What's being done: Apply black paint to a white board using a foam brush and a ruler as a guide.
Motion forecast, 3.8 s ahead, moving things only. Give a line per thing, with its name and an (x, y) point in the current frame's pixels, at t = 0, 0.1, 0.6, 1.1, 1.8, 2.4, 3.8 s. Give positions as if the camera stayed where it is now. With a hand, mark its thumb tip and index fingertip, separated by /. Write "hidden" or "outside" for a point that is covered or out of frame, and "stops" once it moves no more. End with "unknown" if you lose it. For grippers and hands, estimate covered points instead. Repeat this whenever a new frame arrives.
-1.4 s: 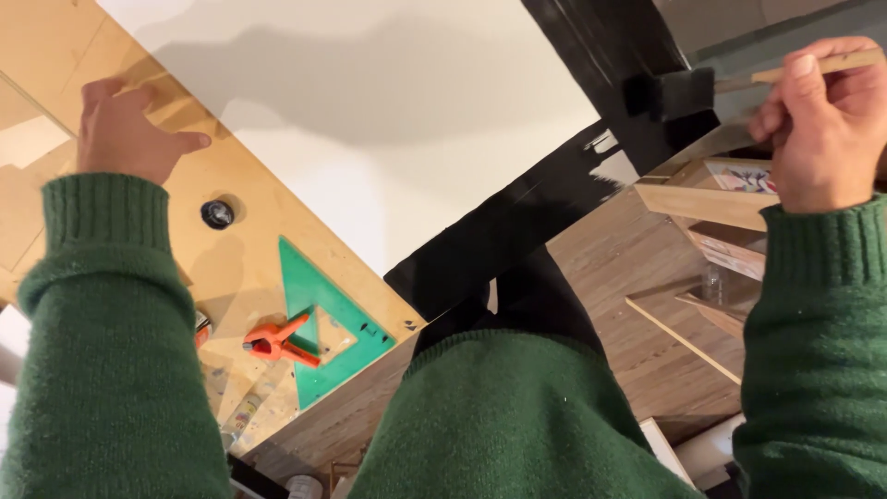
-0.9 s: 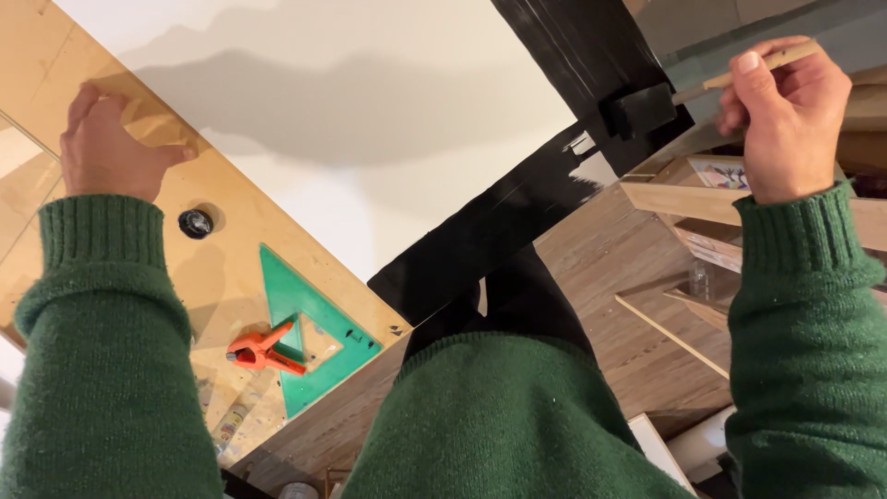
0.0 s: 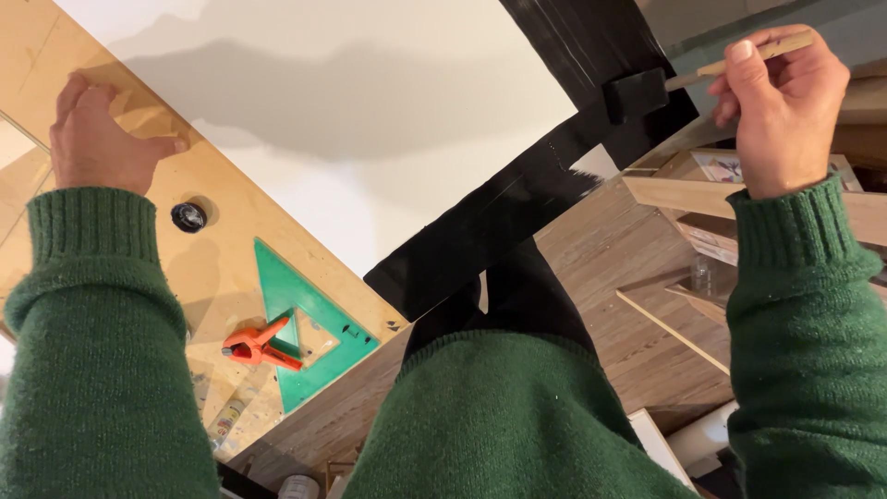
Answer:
black foam brush with wooden handle: (704, 72) (698, 72) (625, 124) (714, 99) (691, 134) (625, 171) (679, 156)
right hand: (741, 42)/(741, 62) (734, 41)/(737, 59) (650, 101)/(653, 103) (748, 72)/(752, 89) (726, 119)/(729, 126) (646, 158)/(650, 160) (713, 144)/(716, 151)

